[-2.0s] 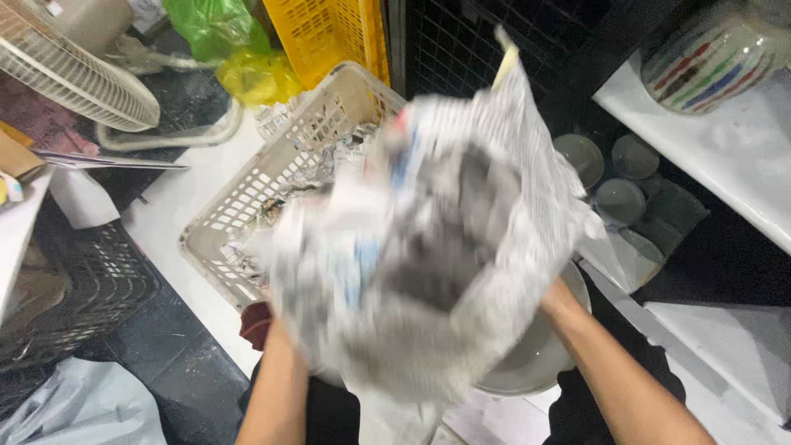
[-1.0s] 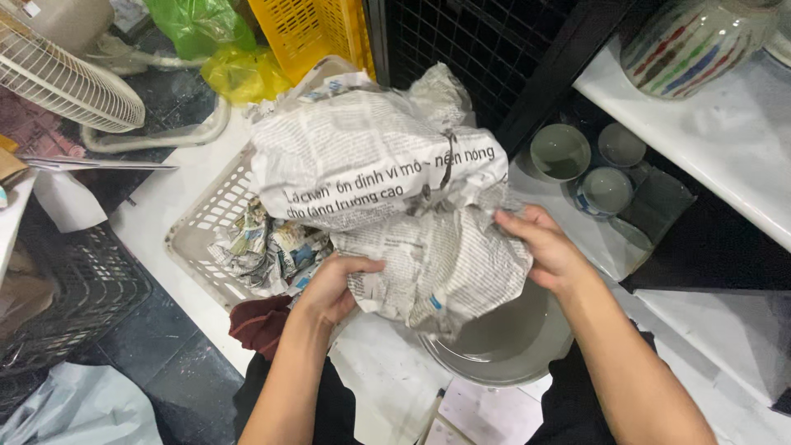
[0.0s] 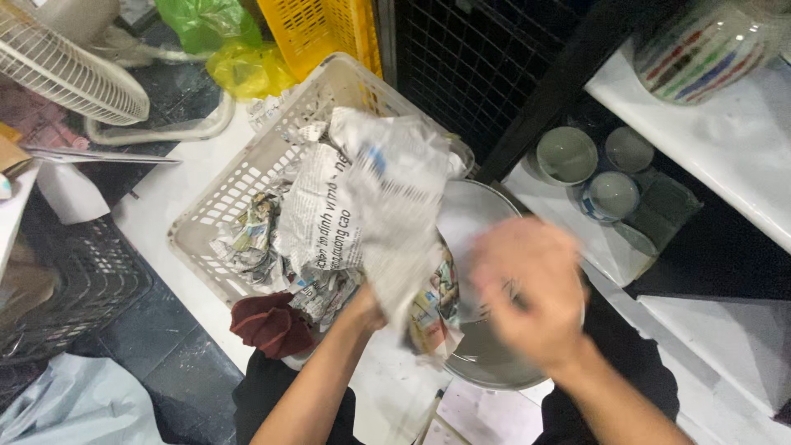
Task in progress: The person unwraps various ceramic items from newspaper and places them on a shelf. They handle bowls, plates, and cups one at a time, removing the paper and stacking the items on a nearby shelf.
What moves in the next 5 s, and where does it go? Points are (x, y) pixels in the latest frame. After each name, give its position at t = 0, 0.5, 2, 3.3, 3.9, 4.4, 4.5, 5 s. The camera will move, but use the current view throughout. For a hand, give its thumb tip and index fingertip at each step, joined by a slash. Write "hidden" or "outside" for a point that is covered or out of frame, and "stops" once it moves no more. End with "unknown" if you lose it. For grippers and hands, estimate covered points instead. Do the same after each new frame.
large white bowl with blue leaf pattern: (472, 235) (461, 235) (504, 349) (443, 312) (487, 376) (476, 371) (470, 375) (438, 315)
large newspaper sheet with black headline: (377, 222) (306, 174) (390, 235) (414, 225) (398, 290) (372, 346) (370, 352) (248, 214)
left hand: (417, 263)/(430, 249) (382, 252)/(382, 231) (372, 356)/(330, 219) (382, 295)/(391, 212) (368, 298)/(366, 285) (417, 310)/(443, 282) (427, 321)/(459, 288) (257, 212)/(252, 201)
right hand: (479, 277)/(486, 267) (504, 239)/(501, 231) (528, 302)/(508, 281) (459, 273)/(439, 241) (494, 339)/(458, 331) (483, 332)/(464, 327) (484, 341)/(458, 333) (479, 288)/(465, 282)

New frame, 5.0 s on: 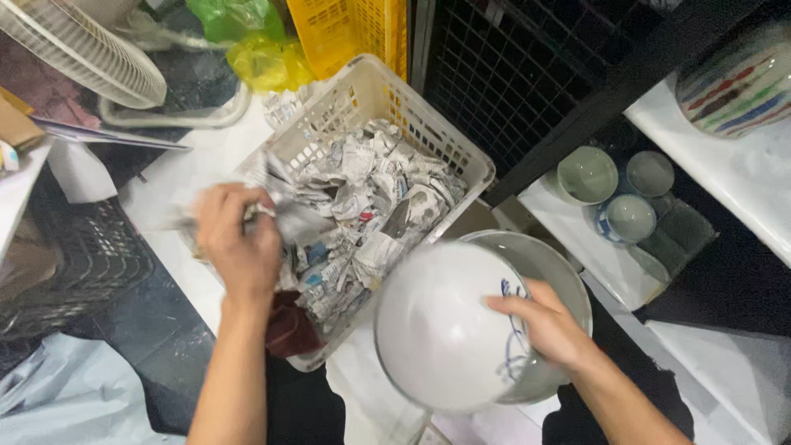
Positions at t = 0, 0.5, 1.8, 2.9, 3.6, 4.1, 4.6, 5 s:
large white bowl with blue leaf pattern: (451, 325) (472, 261) (706, 411) (730, 331) (777, 340) stops
left hand: (274, 210)/(270, 199) (292, 212)/(288, 200) (636, 410)/(630, 377) (717, 373)/(692, 335) (605, 315)/(607, 335) (461, 266)/(468, 266) (420, 249)/(420, 237) (416, 248)/(417, 237)
right hand: (493, 300)/(477, 292) (520, 274)/(502, 257) outside/(719, 421) (757, 348)/(753, 333) (695, 339)/(678, 330) (485, 256)/(480, 248) (438, 229)/(447, 196) (434, 199)/(435, 193)

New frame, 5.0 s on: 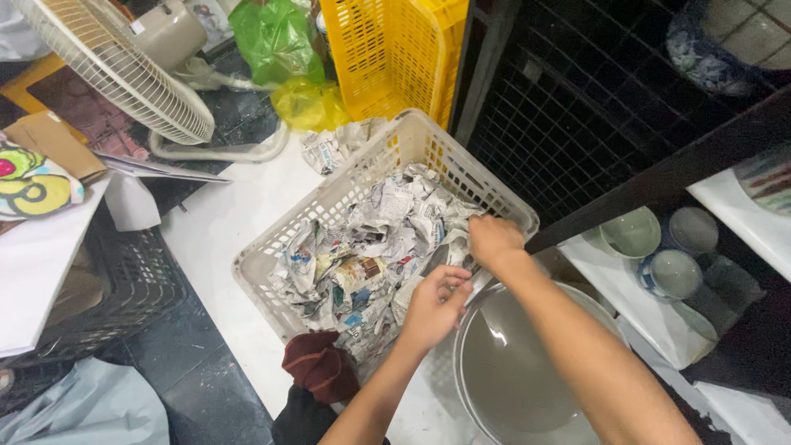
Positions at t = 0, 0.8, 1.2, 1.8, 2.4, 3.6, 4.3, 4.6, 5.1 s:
newspaper piece with green and yellow print: (470, 237) (495, 286) (510, 310) (515, 303) (508, 319) (548, 320) (502, 269) (509, 250) (501, 246)
left hand: (470, 288)/(469, 276) (489, 287)/(491, 263) (502, 304)/(505, 288) (505, 299)/(502, 275) (485, 275)/(507, 256) (528, 372)/(542, 340) (517, 322)/(513, 290) (512, 319)/(510, 285) (508, 308)/(503, 273)
right hand: (479, 238)/(479, 231) (516, 298)/(523, 267) (529, 305)/(528, 278) (523, 310)/(522, 304) (518, 341)/(510, 315) (553, 267)/(548, 264) (524, 300)/(532, 292) (558, 277)/(552, 270) (541, 293)/(523, 280)

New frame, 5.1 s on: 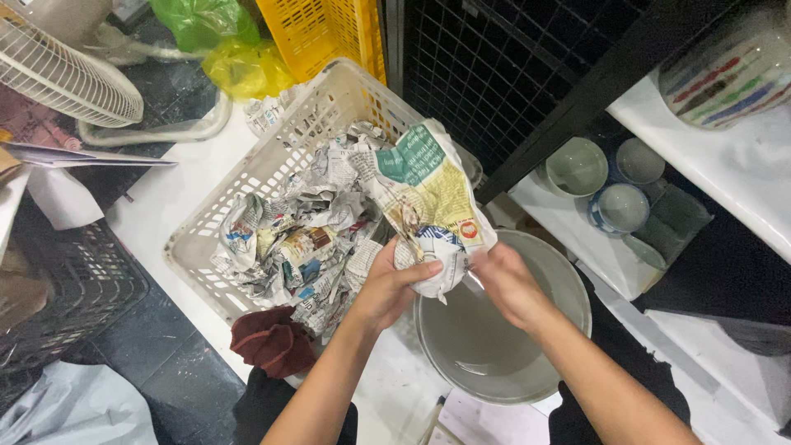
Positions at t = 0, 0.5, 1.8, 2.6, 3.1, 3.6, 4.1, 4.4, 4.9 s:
small blue-and-white patterned dish: (439, 242) (444, 240) (439, 251) (444, 261) (474, 253) (493, 257) (525, 258) (485, 314) (469, 226)
newspaper piece with green and yellow print: (426, 204) (437, 191) (419, 199) (420, 198) (414, 204) (418, 228) (410, 240) (399, 202) (421, 193)
left hand: (437, 267)/(434, 232) (465, 284)/(414, 213) (436, 264)/(429, 228) (436, 276)/(432, 230) (399, 249)/(405, 235) (372, 284)/(380, 218) (375, 257)/(373, 247) (379, 237)/(372, 218) (409, 256)/(356, 212)
right hand: (470, 247)/(456, 236) (460, 257)/(455, 246) (459, 246)/(455, 231) (464, 264)/(459, 251) (496, 230)/(490, 232) (512, 228)/(501, 230) (539, 224)/(504, 222) (498, 283)/(463, 281) (496, 216)/(484, 208)

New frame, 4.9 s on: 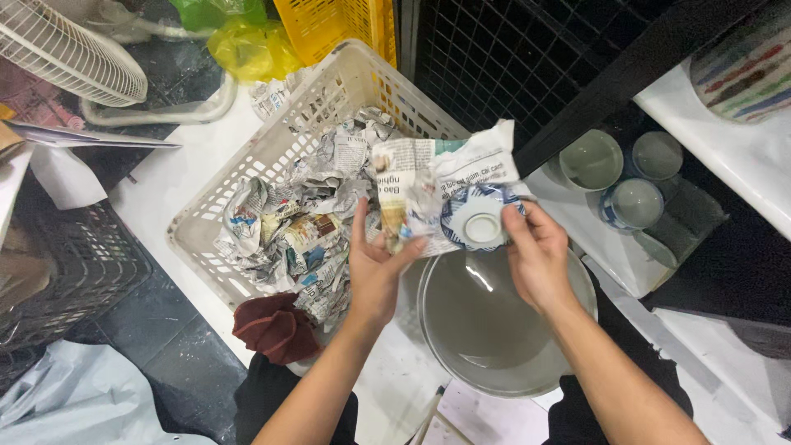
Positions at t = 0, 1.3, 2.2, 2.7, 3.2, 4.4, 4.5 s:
small blue-and-white patterned dish: (481, 219) (470, 266) (592, 323) (751, 396) outside outside outside
newspaper piece with green and yellow print: (433, 183) (269, 202) hidden hidden hidden hidden hidden
left hand: (418, 247)/(364, 201) (299, 198)/(286, 201) (525, 275)/(544, 283) (703, 365)/(692, 353) outside (576, 244)/(575, 244) (508, 253)/(512, 248)
right hand: (510, 209)/(496, 201) (498, 244)/(480, 248) (582, 345)/(576, 320) (743, 424)/(742, 385) outside (749, 261)/(768, 259) (625, 268)/(634, 259)

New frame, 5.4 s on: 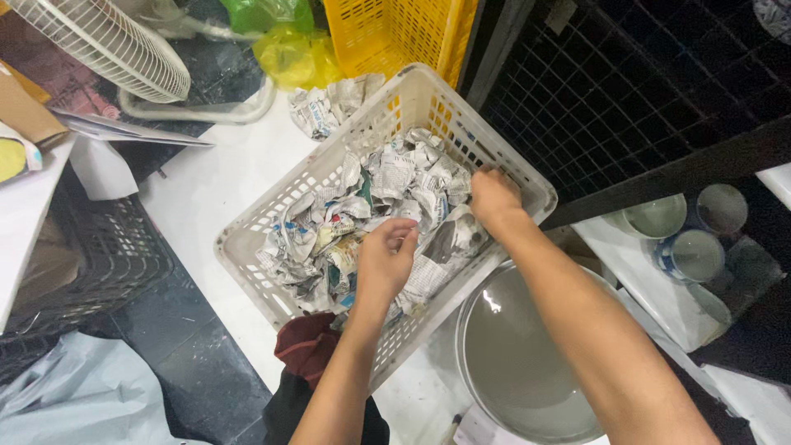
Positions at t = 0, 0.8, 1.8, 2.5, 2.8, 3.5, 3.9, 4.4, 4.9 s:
newspaper bundle with blue lettering: hidden hidden (482, 256) (508, 261) (525, 263) (538, 258) (528, 257) (536, 285) (516, 296)
left hand: (414, 234)/(412, 225) (405, 238)/(405, 226) (470, 261)/(472, 239) (476, 263)/(487, 244) (475, 251)/(481, 242) (496, 261)/(487, 236) (470, 247)/(468, 232) (475, 252)/(469, 227) (491, 278)/(498, 248)
right hand: (480, 195)/(482, 186) (435, 202)/(435, 181) (493, 286)/(514, 246) (548, 276)/(556, 265) (586, 266)/(581, 261) (611, 247)/(582, 234) (560, 317)/(540, 282) (594, 323)/(563, 273) (577, 307)/(559, 278)

